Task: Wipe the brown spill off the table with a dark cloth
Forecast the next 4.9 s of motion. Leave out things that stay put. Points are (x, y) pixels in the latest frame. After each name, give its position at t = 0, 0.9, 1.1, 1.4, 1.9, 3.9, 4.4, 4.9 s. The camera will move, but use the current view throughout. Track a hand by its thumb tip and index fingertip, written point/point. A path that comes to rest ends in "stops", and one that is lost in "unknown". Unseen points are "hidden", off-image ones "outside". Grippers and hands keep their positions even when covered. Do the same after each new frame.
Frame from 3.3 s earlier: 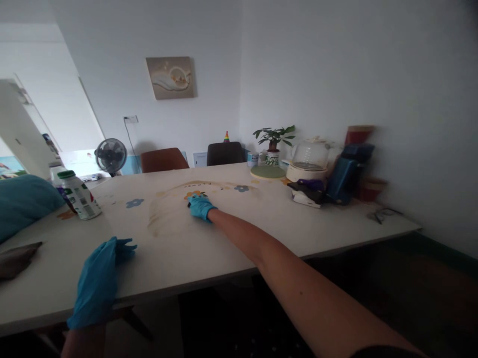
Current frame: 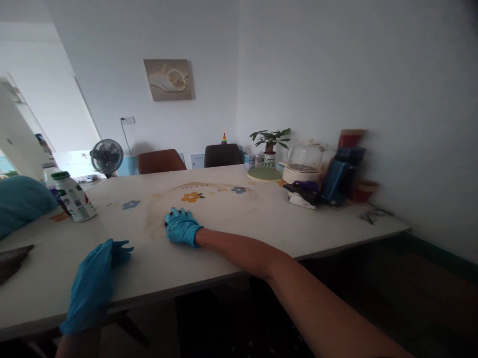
dark cleaning cloth: (167, 224) (227, 219) (239, 212) (238, 211) hidden (235, 205) (233, 206) (198, 212)
right hand: (166, 229)/(164, 225) (227, 221)/(220, 212) (240, 217)/(233, 207) (240, 216)/(233, 210) unknown

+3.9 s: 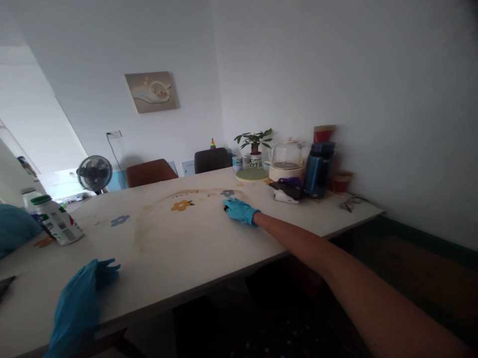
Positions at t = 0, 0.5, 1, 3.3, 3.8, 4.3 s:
dark cleaning cloth: (226, 208) (224, 209) (189, 219) (218, 208) (195, 218) (177, 226)
right hand: (227, 211)/(222, 207) (223, 213)/(218, 211) (191, 226)/(185, 221) (220, 213)/(213, 212) (196, 226)/(190, 220) (178, 232)/(175, 227)

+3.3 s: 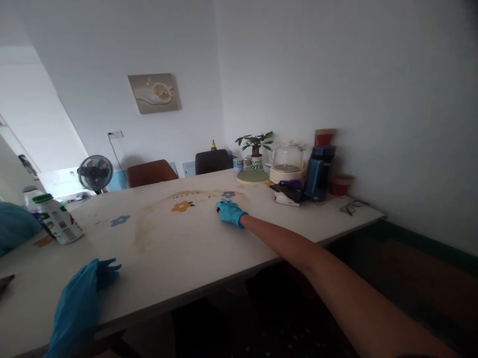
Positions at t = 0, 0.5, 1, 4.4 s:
dark cleaning cloth: (219, 210) (195, 220) (177, 226) (172, 229)
right hand: (220, 215)/(214, 213) (197, 227)/(190, 221) (179, 233)/(176, 227) (173, 236)/(172, 232)

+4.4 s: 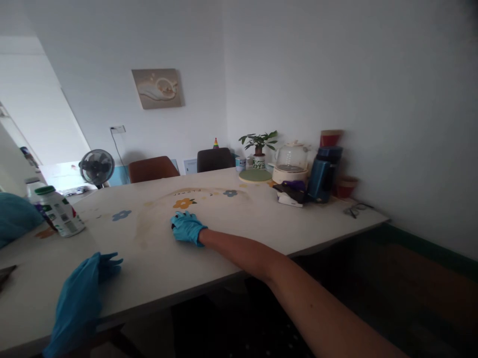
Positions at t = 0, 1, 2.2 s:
dark cleaning cloth: (173, 226) (215, 203) (166, 221)
right hand: (174, 233)/(173, 228) (216, 206)/(210, 202) (166, 226)/(161, 223)

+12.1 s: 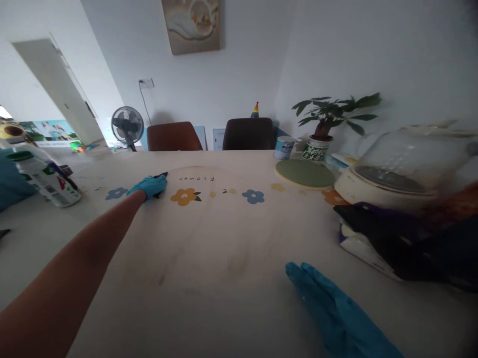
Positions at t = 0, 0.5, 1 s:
dark cleaning cloth: (159, 185) (179, 208) (218, 252)

